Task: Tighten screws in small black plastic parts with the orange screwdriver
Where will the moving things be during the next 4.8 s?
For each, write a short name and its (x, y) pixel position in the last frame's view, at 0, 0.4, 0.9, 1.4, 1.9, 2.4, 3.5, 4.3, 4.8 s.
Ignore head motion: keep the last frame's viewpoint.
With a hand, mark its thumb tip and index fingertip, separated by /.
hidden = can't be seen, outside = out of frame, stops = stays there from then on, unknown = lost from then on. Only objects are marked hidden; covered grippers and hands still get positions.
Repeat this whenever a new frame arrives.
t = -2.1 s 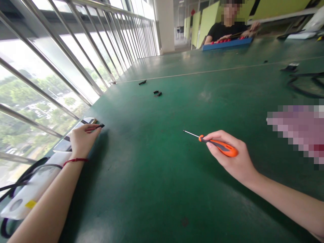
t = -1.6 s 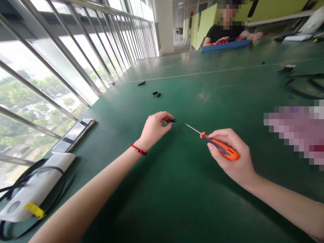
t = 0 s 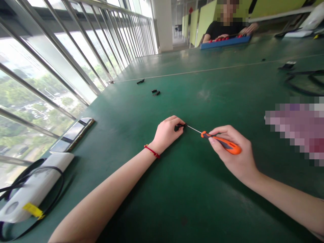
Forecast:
right hand: (208, 140)/(212, 137) (208, 141)/(212, 133) (209, 141)/(212, 135) (212, 140)/(215, 131) (211, 142)/(216, 128) (207, 144)/(208, 134) (211, 142)/(216, 128) (213, 141)/(218, 130) (212, 140)/(222, 124)

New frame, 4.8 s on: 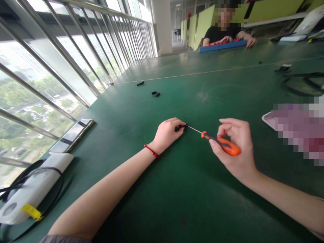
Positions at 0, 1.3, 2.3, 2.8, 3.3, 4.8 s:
orange screwdriver: (217, 140) (216, 141) (216, 140) (216, 141) (215, 140) (212, 135)
left hand: (182, 128)/(186, 127) (182, 128)/(186, 127) (182, 128)/(186, 126) (182, 128)/(187, 126) (182, 128)/(186, 126) (185, 129)/(183, 118)
right hand: (211, 140)/(219, 124) (206, 142)/(209, 136) (210, 141)/(215, 126) (207, 142)/(209, 133) stops

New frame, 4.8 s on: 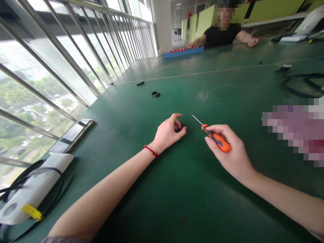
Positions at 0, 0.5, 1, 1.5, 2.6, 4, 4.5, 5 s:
orange screwdriver: (213, 136) (212, 137) (217, 141) (216, 141) (217, 142) (216, 142) (216, 142) (216, 138)
left hand: (185, 129)/(183, 118) (182, 128)/(184, 126) (182, 127)/(185, 126) (182, 129)/(185, 128) stops
right hand: (207, 139)/(207, 133) (206, 142)/(205, 135) (208, 144)/(207, 142) (209, 144)/(207, 143) (207, 143)/(210, 134) (209, 143)/(214, 129) (206, 143)/(209, 137) (210, 142)/(213, 131)

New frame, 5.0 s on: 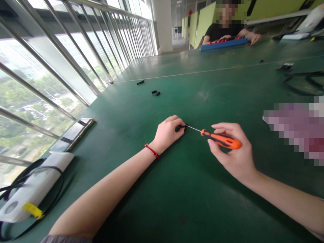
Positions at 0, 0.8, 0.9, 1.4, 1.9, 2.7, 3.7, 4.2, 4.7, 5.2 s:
orange screwdriver: (216, 137) (215, 141) (216, 141) (216, 136) (216, 141) (216, 135) (210, 134) (216, 130) (213, 132) (212, 133)
small black plastic part: (180, 127) (180, 127) (180, 127) (180, 127) (179, 127) (180, 124) (199, 136) (183, 124) (182, 125) (105, 118)
left hand: (182, 129)/(184, 128) (182, 128)/(184, 128) (182, 128)/(184, 128) (182, 128)/(185, 128) (182, 128)/(184, 127) (181, 124)/(182, 123) (198, 139)/(199, 137) (181, 127)/(181, 126) (181, 129)/(182, 129) (108, 121)/(105, 119)
right hand: (210, 141)/(213, 130) (208, 142)/(213, 130) (207, 142)/(209, 136) (211, 140)/(217, 126) (208, 140)/(208, 138) (210, 137)/(208, 132) (203, 140)/(203, 138) (208, 135)/(207, 132) (206, 136)/(204, 134) (205, 137)/(203, 136)

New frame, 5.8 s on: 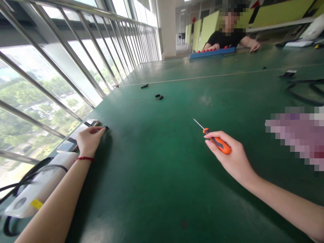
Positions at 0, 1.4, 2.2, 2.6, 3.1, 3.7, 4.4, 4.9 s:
orange screwdriver: (214, 139) (213, 139) (210, 141) (208, 140) (204, 139) stops
small black plastic part: (105, 128) (105, 128) (105, 128) (124, 125) (185, 140) (193, 144) stops
left hand: (105, 130)/(102, 129) (104, 131)/(101, 129) (105, 130)/(104, 129) (127, 127)/(124, 126) (188, 144)/(188, 141) (196, 147)/(198, 143) (197, 148)/(199, 144) (198, 148)/(198, 145)
right hand: (207, 142)/(205, 141) (205, 143)/(204, 142) (203, 145)/(201, 144) (202, 146)/(201, 144) (198, 146)/(197, 142) (197, 145)/(197, 143) (202, 146)/(198, 145) (201, 143)/(198, 145)

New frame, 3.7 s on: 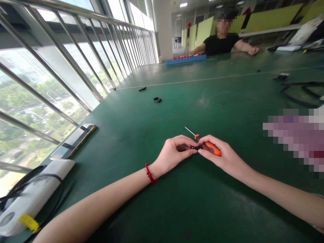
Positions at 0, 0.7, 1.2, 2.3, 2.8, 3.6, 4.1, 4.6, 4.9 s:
orange screwdriver: (205, 143) (205, 144) (204, 143) (214, 147) (213, 146) (216, 147) stops
small black plastic part: (194, 148) (195, 149) (195, 149) (174, 134) stops
left hand: (197, 151)/(199, 148) (199, 153)/(200, 149) (199, 153)/(199, 149) (178, 134)/(178, 134) (177, 135)/(179, 134) (179, 135)/(181, 135) stops
right hand: (198, 149)/(198, 148) (203, 150)/(199, 149) (202, 148)/(199, 149) (209, 150)/(210, 147) (209, 149)/(209, 147) (212, 144)/(211, 140) (211, 147)/(213, 138) (211, 150)/(211, 143) (212, 148)/(216, 135)

